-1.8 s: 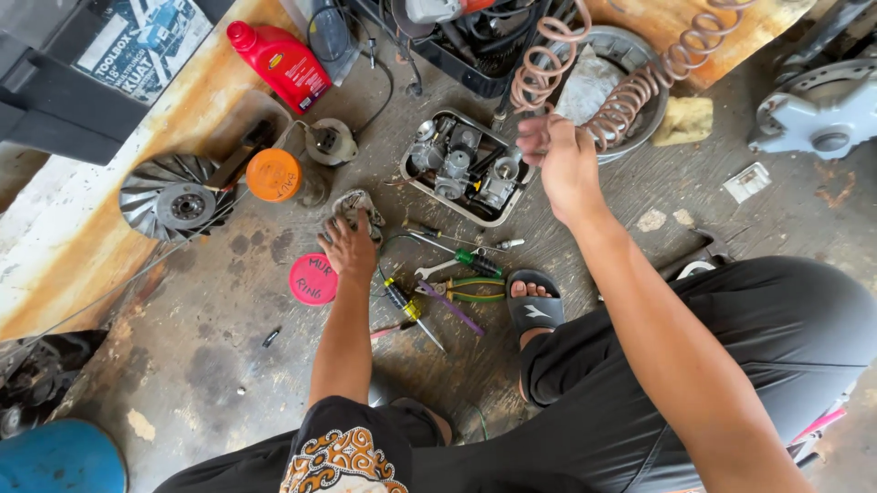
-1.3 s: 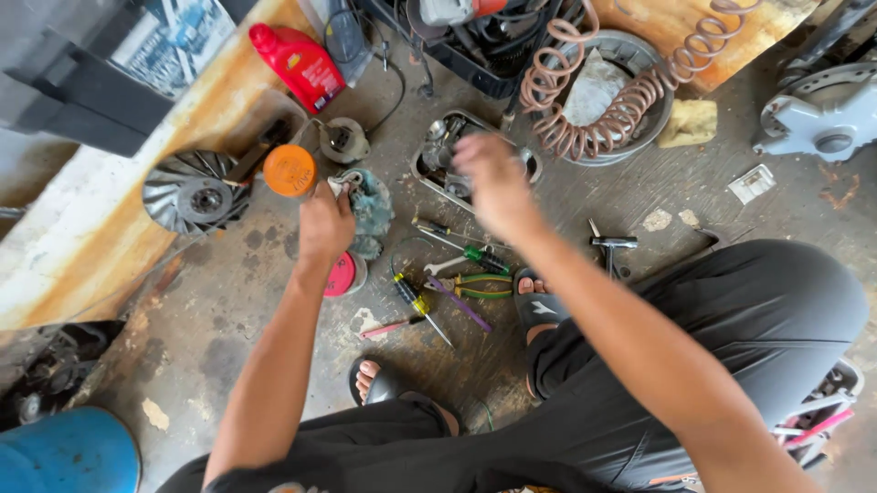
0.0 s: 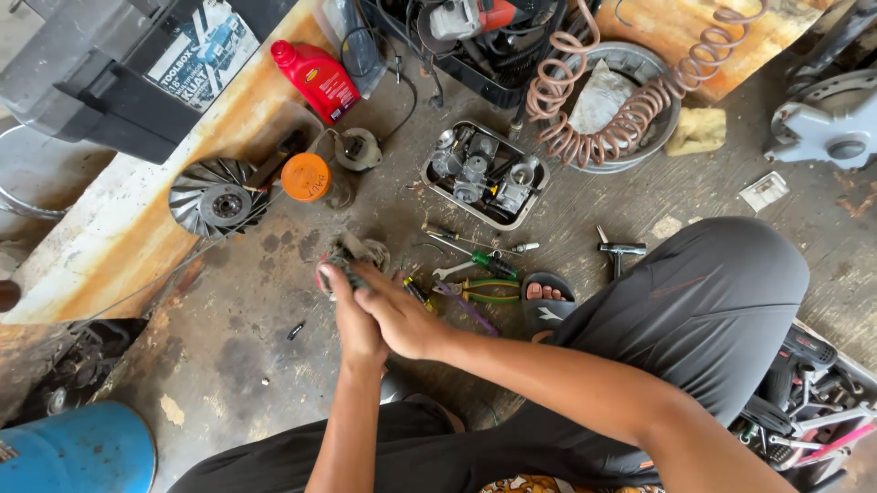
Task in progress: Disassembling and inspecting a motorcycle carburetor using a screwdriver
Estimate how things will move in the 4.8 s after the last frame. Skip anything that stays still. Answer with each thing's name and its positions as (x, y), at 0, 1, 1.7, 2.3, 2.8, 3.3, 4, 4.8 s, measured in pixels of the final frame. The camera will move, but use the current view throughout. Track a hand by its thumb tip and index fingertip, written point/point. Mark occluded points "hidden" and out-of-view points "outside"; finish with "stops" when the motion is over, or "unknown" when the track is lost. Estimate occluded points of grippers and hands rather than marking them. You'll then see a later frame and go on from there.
dirty blue-grey rag: (359, 256) (346, 275) (341, 265) (312, 272) (311, 267) (310, 250) (360, 300) (346, 303)
large silver carburetor: (476, 155) (476, 155) (476, 155) (476, 155) (466, 149) (413, 157) (409, 229) (419, 250)
left hand: (323, 262)/(346, 247) (329, 266)/(349, 275) (306, 253)/(338, 253) (267, 260)/(295, 262) (278, 256)/(298, 257) (300, 246)/(292, 225) (411, 290)/(384, 248) (360, 280)/(361, 237)
right hand: (347, 287)/(330, 264) (378, 337)/(370, 323) (384, 276)/(359, 267) (445, 173)/(461, 126) (446, 166)/(463, 121) (439, 194)/(402, 125) (444, 271)/(406, 204) (442, 284)/(401, 215)

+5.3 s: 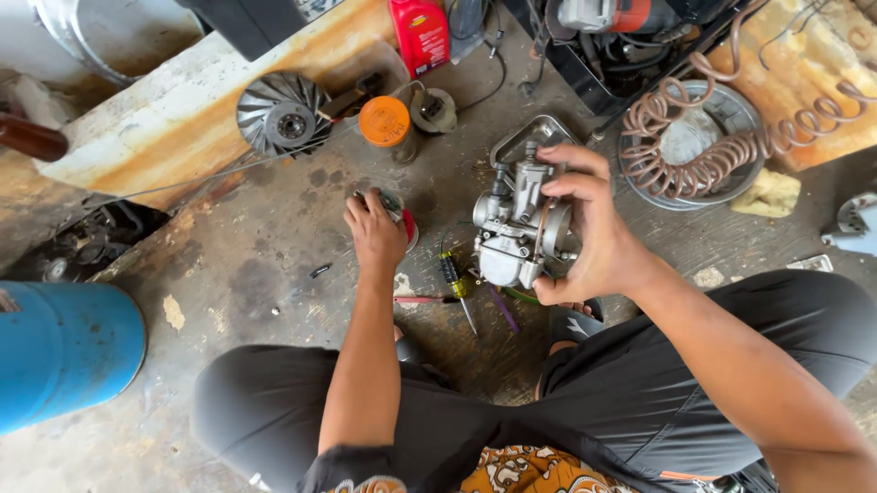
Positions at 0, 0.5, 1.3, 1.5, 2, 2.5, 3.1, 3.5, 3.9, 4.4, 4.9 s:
dirty blue-grey rag: (385, 205) (394, 214) (329, 214) stops
large silver carburetor: (521, 223) (526, 222) (533, 177) (504, 202) (384, 195) (383, 230) (390, 197) (377, 183) (378, 184) (387, 196) (381, 190)
long screwdriver with black and yellow handle: hidden hidden hidden hidden (502, 212) (495, 219) (587, 161) (528, 215) (550, 213) (576, 190) (568, 197)
left hand: (403, 224)/(378, 196) (420, 233)/(380, 201) (414, 165)/(475, 155) (488, 224)/(500, 199) (410, 223)/(383, 198) (406, 258)/(372, 221) (415, 224)/(376, 184) (409, 198)/(358, 168) (412, 205)/(372, 170) (418, 217)/(377, 171) (416, 215)/(375, 167)
right hand: (522, 274)/(545, 190) (526, 274)/(551, 190) (537, 242)/(568, 129) (519, 263)/(535, 154) (486, 209)/(484, 205) (495, 225)/(484, 197) (600, 144)/(639, 112) (552, 228)/(517, 202) (561, 231)/(545, 198) (585, 211)/(574, 180) (580, 212)/(564, 190)

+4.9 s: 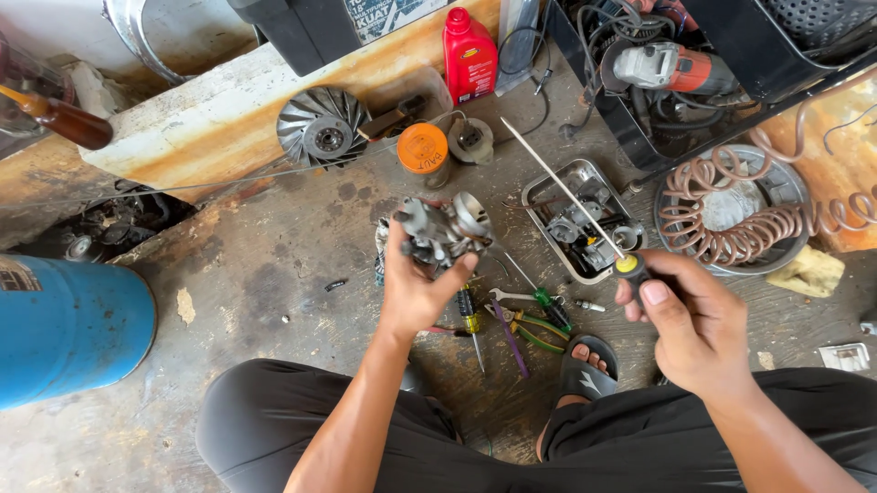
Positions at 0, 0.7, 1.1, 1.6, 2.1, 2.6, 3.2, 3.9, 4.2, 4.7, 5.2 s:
large silver carburetor: (444, 233) (453, 279) (441, 271) (428, 261) (422, 252) (398, 219) (406, 223) (405, 226) (405, 227) (419, 228) (432, 230)
long screwdriver with black and yellow handle: (622, 259) (592, 293) (579, 295) (578, 297) (580, 295) (556, 293) (549, 297) (548, 295) stops
left hand: (474, 262)/(442, 208) (418, 295)/(462, 222) (401, 275)/(450, 209) (389, 265)/(437, 192) (385, 261)/(427, 199) (434, 233)/(374, 181) (440, 240)/(384, 191) (442, 239)/(384, 199) (449, 243)/(387, 200) (454, 245)/(396, 197) (465, 250)/(413, 200)
right hand: (651, 291)/(634, 263) (612, 325)/(598, 299) (598, 328)/(584, 301) (598, 329)/(587, 300) (596, 327)/(592, 296) (576, 320)/(559, 287) (567, 317)/(547, 294) (564, 309)/(547, 277) (563, 307)/(543, 291) (562, 305)/(541, 294) (551, 302)/(537, 311)

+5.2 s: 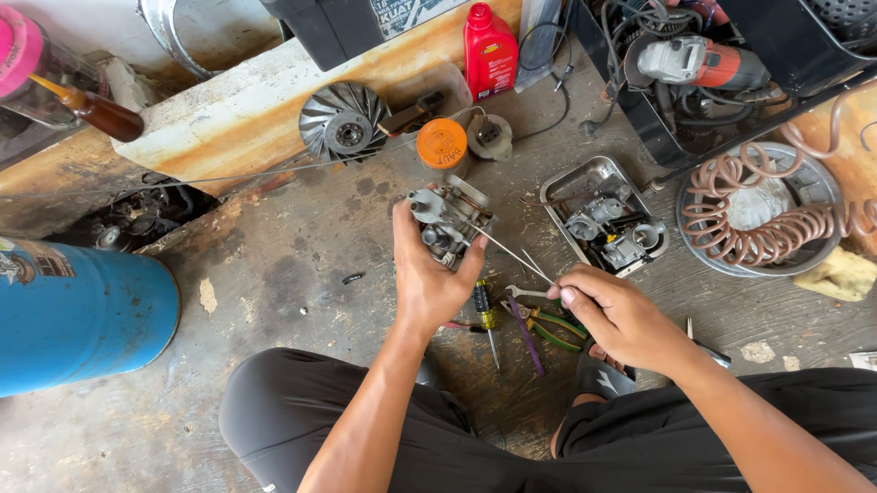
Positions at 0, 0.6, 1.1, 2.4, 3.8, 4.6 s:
left hand: (482, 242)/(430, 192) (486, 246)/(437, 193) (487, 247)/(438, 194) (491, 249)/(445, 196) stops
right hand: (569, 295)/(554, 304) (571, 301)/(568, 316) (574, 294)/(571, 313) (571, 292)/(562, 303) (560, 305)/(553, 321) (560, 309)/(550, 331)

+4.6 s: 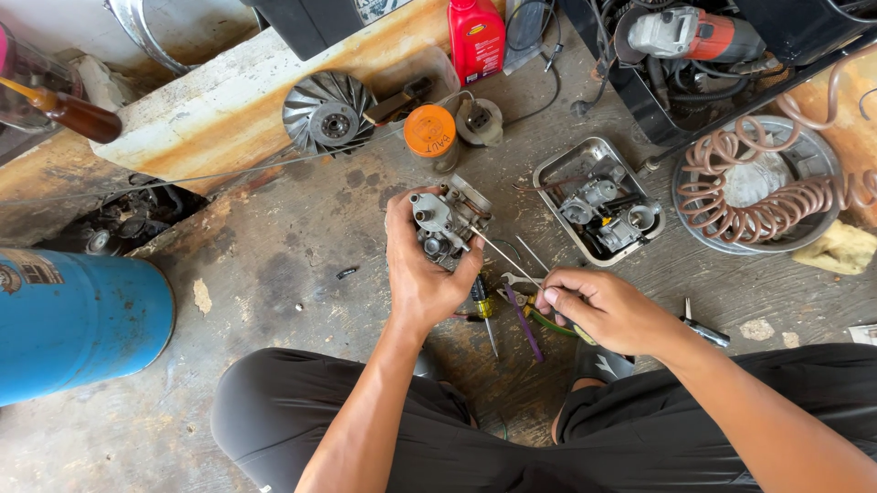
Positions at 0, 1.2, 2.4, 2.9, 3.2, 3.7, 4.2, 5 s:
large silver carburetor: (447, 222) (455, 221) (452, 219) (451, 217) (445, 215) (442, 212) (444, 215) (426, 207)
long screwdriver with black and yellow handle: (544, 289) (547, 284) (553, 279) (554, 282) (553, 284) (547, 285) (558, 280) (555, 273)
left hand: (478, 243)/(436, 189) (482, 243)/(443, 188) (477, 239)/(437, 186) (479, 238)/(437, 184) (474, 235)/(430, 180) (472, 232)/(428, 179) (477, 234)/(433, 180) (466, 226)/(408, 181)
right hand: (554, 296)/(545, 319) (552, 294)/(548, 308) (558, 284)/(552, 295) (564, 300)/(542, 289) (568, 305)/(538, 270) (558, 307)/(546, 292) (551, 307)/(562, 282) (562, 292)/(550, 284)

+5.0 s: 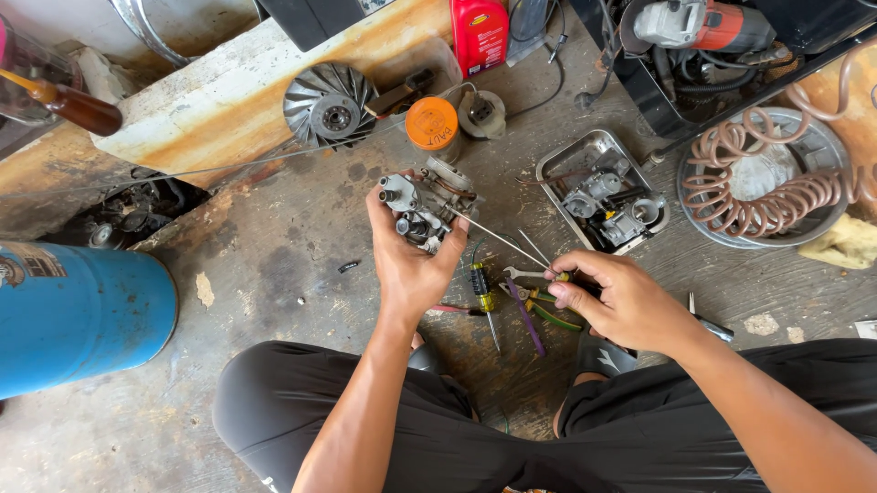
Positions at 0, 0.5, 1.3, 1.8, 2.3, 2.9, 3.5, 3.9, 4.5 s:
right hand: (562, 291)/(550, 284) (561, 293)/(550, 285) (563, 296)/(549, 290) (558, 267)/(570, 264) (566, 282)/(568, 261) (572, 281)/(562, 268) (572, 284)/(562, 268) (569, 287)/(562, 268) (569, 275)/(566, 266)

